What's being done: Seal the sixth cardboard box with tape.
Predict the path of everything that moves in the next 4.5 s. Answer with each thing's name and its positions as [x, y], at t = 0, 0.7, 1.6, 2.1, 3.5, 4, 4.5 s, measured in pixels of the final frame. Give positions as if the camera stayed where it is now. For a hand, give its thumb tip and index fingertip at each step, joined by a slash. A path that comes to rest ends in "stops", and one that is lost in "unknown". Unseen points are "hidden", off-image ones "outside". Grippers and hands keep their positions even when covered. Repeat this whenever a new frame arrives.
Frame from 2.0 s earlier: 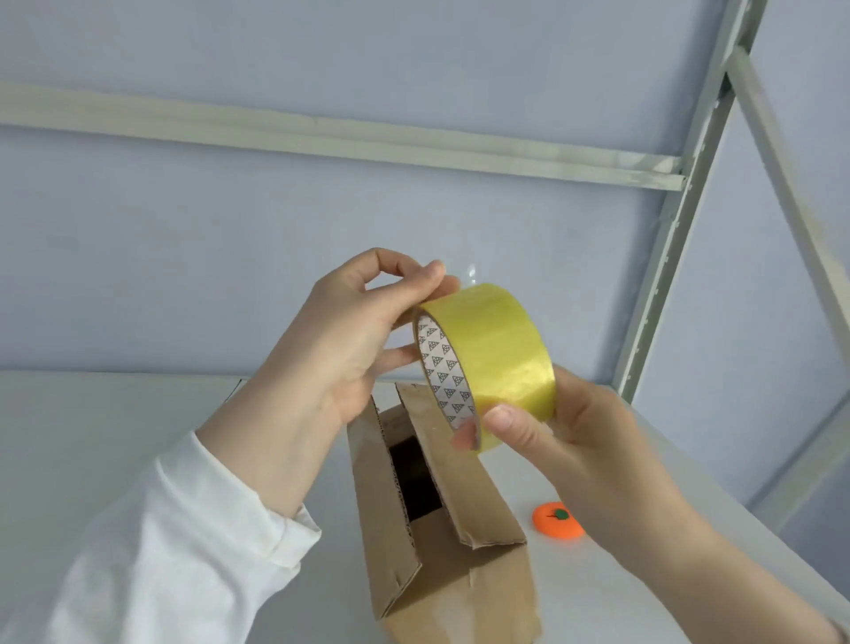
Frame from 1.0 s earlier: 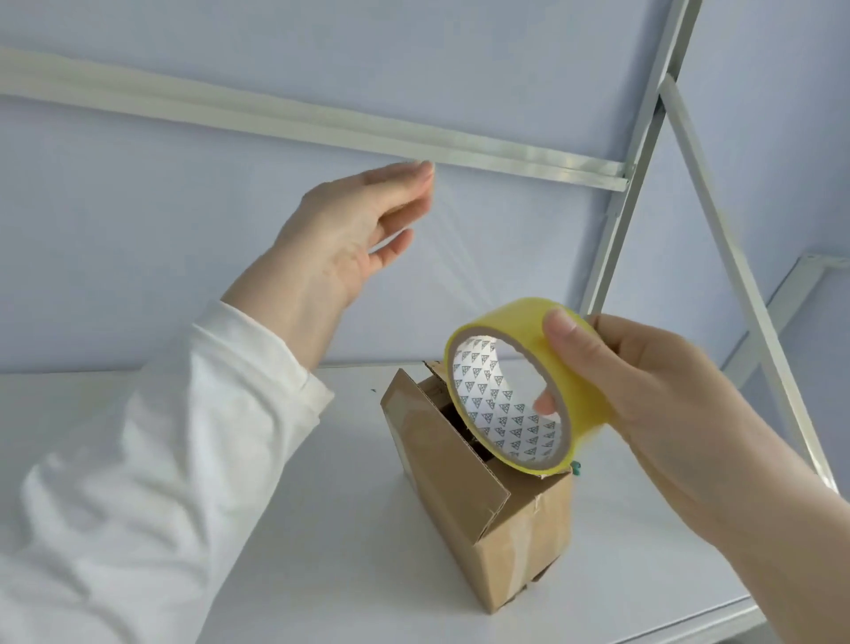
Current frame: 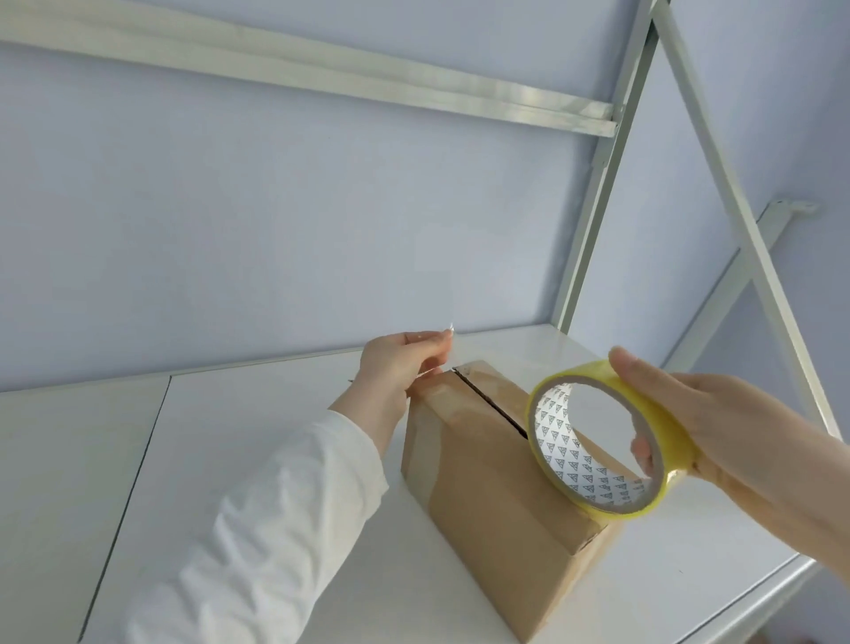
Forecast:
brown cardboard box: [505, 498] [509, 503] [515, 502] [507, 499] [511, 496] [516, 496] [509, 470]
yellow roll of packing tape: [608, 441] [572, 422] [572, 419] [623, 446] hidden [667, 634] [716, 525]
left hand: [455, 332]/[446, 340] [449, 383]/[451, 390] [490, 455]/[515, 366] [493, 451]/[515, 364] [491, 444]/[517, 369] [509, 435]/[520, 363] [593, 500]/[642, 387]
right hand: [592, 345]/[604, 437] [530, 332]/[556, 391] [520, 323]/[553, 390] [521, 339]/[620, 435] unknown

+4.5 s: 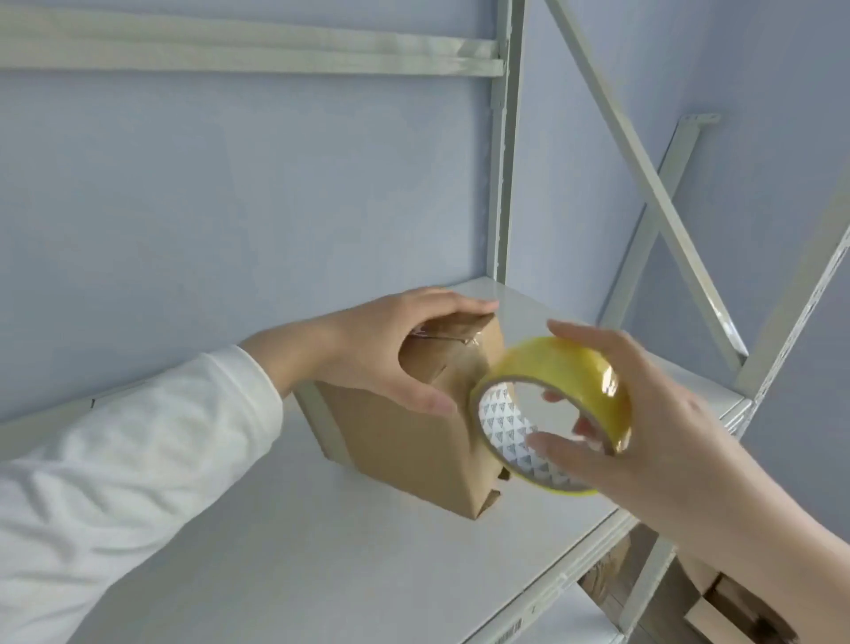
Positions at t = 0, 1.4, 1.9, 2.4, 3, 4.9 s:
brown cardboard box: [405, 412] [363, 393] [364, 394] [352, 405] [370, 407] [380, 402]
yellow roll of packing tape: [550, 414] hidden hidden [446, 293] [445, 286] [433, 286]
left hand: [455, 418]/[509, 307] [312, 301]/[353, 272] [311, 301]/[351, 265] [374, 359]/[352, 266] [409, 351]/[389, 267] [426, 343]/[395, 297]

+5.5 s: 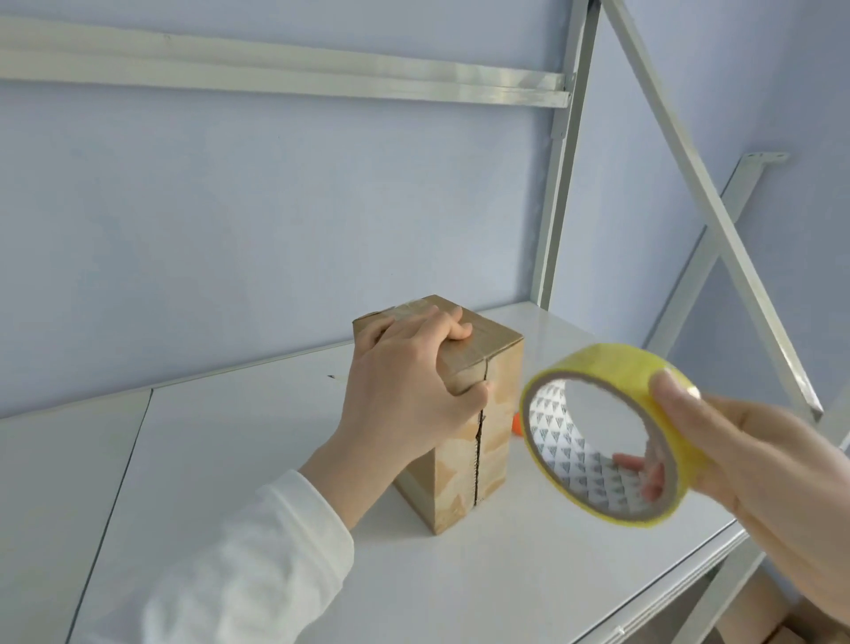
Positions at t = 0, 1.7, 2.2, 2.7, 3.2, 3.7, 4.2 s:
brown cardboard box: [449, 418] [449, 415] [449, 417] [449, 416] [450, 414] [450, 417] [471, 417]
yellow roll of packing tape: [611, 433] [662, 447] [678, 440] [581, 225] [690, 460] [625, 505] [552, 499]
left hand: [489, 377]/[470, 327] [497, 384]/[466, 305] [497, 387]/[471, 297] [494, 384]/[446, 276] [489, 380]/[455, 285] [489, 386]/[467, 307] [456, 448]/[527, 303]
right hand: [683, 401]/[613, 472] [801, 404]/[633, 451] [732, 408]/[649, 440] [560, 89]/[595, 188] [816, 439]/[648, 425] [640, 473]/[582, 477] [527, 448]/[527, 453]

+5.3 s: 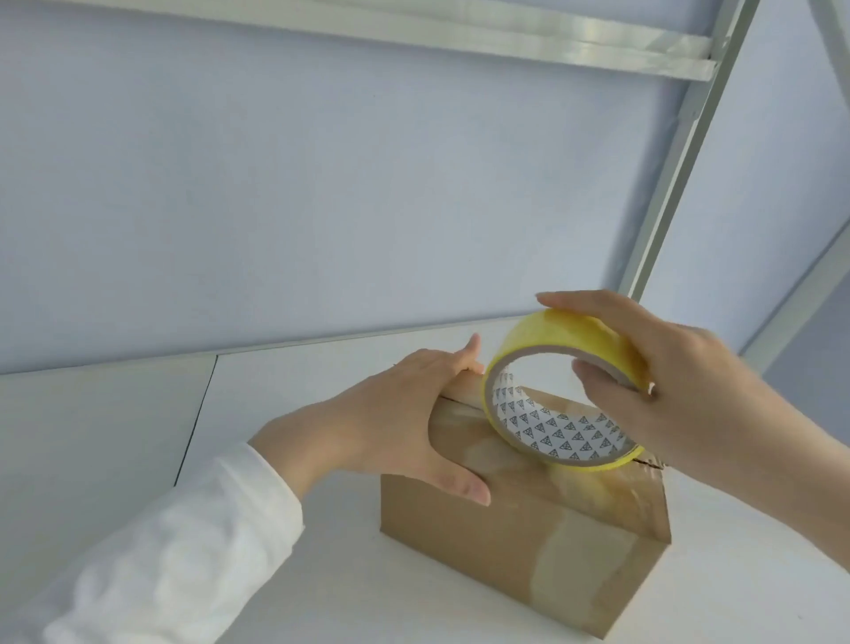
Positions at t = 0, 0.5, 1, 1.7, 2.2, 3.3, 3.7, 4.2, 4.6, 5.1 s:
brown cardboard box: [525, 505] [524, 501] [532, 502] [539, 490] [525, 427] [483, 380] stops
yellow roll of packing tape: [568, 389] [729, 421] [785, 451] [827, 531] [658, 519] [561, 522] [547, 525] [534, 497] [533, 501] [537, 486]
orange carrot-shaped box cutter: [658, 463] [658, 463] [658, 463] [658, 463] [658, 463] [658, 463] [658, 463] [643, 456] [656, 425] [615, 399]
left hand: [486, 498]/[488, 335] [499, 502]/[521, 352] [526, 519]/[541, 356] [521, 496]/[543, 378] [597, 456]/[571, 362] [485, 418]/[455, 318] [531, 434]/[505, 442] [536, 451]/[480, 417] [531, 418]/[493, 449] [511, 439]/[490, 427]
right hand: [560, 369]/[521, 310] [677, 364]/[653, 347] [770, 454]/[760, 373] [840, 511]/[759, 433] [646, 507]/[618, 426] [521, 550]/[559, 432] [566, 569]/[576, 422] [632, 474]/[622, 443] [611, 431]/[587, 383] [576, 403]/[572, 383]

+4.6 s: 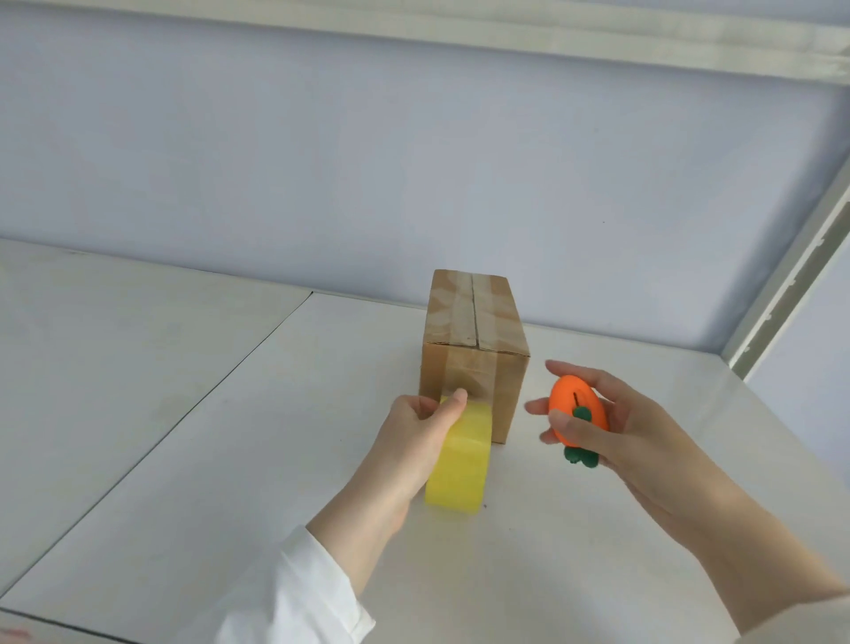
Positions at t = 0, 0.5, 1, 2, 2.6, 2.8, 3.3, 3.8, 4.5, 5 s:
yellow roll of packing tape: [460, 454] [470, 445] [474, 447] [474, 447] [468, 449] [470, 477] [389, 506] [206, 468] [184, 449] [208, 439]
orange carrot-shaped box cutter: [578, 416] [545, 378] [486, 374] [517, 374] [502, 359] [504, 355] [414, 403] [264, 373] [251, 371] [258, 364]
left hand: [478, 380]/[449, 404] [464, 399]/[446, 379] [465, 396]/[463, 392] [468, 392]/[465, 389] [467, 395]/[464, 394] [468, 413]/[468, 413] [385, 451]/[379, 447] [210, 402]/[184, 387] [183, 384]/[159, 365] [213, 389]/[200, 334]
right hand: [547, 416]/[541, 366] [524, 381]/[518, 358] [465, 389]/[462, 369] [497, 381]/[489, 367] [483, 369]/[472, 359] [487, 365]/[476, 354] [395, 389]/[374, 400] [192, 378]/[204, 361] [175, 358]/[182, 349] [303, 333]/[308, 327]

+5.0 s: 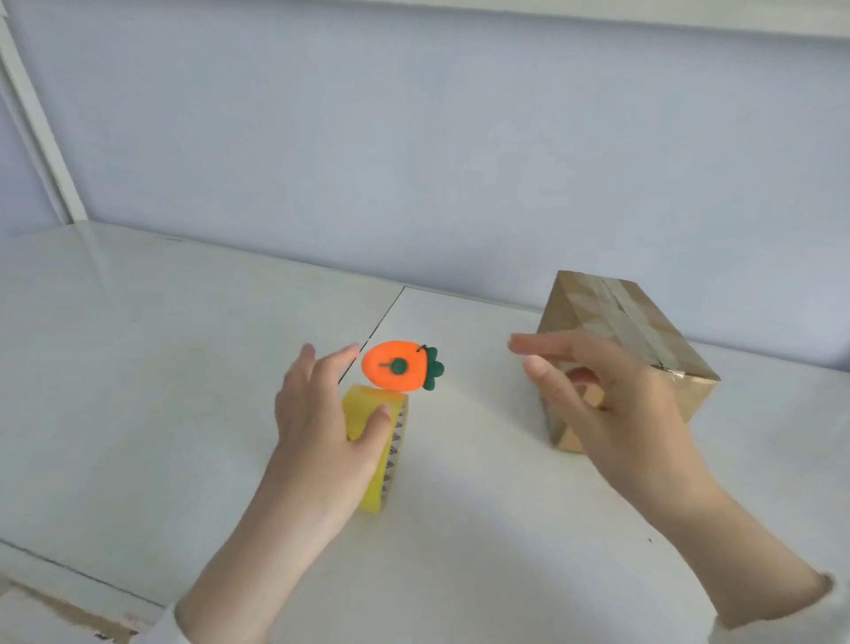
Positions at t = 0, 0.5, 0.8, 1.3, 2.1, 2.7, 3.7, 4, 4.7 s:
brown cardboard box: [624, 356] [626, 371] [624, 373] [620, 374] [584, 457] [615, 472] [605, 477] [610, 472] [618, 462]
yellow roll of packing tape: [373, 447] [432, 369] stops
orange carrot-shaped box cutter: [400, 367] [445, 365] stops
left hand: [382, 397]/[364, 337] [677, 373]/[656, 315] [680, 371]/[648, 315] [672, 368]/[649, 328] [635, 357]/[617, 316] [724, 397]/[667, 318] [682, 411]/[667, 333] [620, 331]/[604, 275] [588, 529]/[521, 400]
right hand: [519, 350]/[509, 341] [682, 373]/[654, 335] [679, 381]/[652, 338] [672, 375]/[651, 341] [746, 449]/[686, 361] [724, 396]/[671, 306] [700, 417]/[633, 336] [732, 345]/[721, 286] [713, 544]/[743, 445]

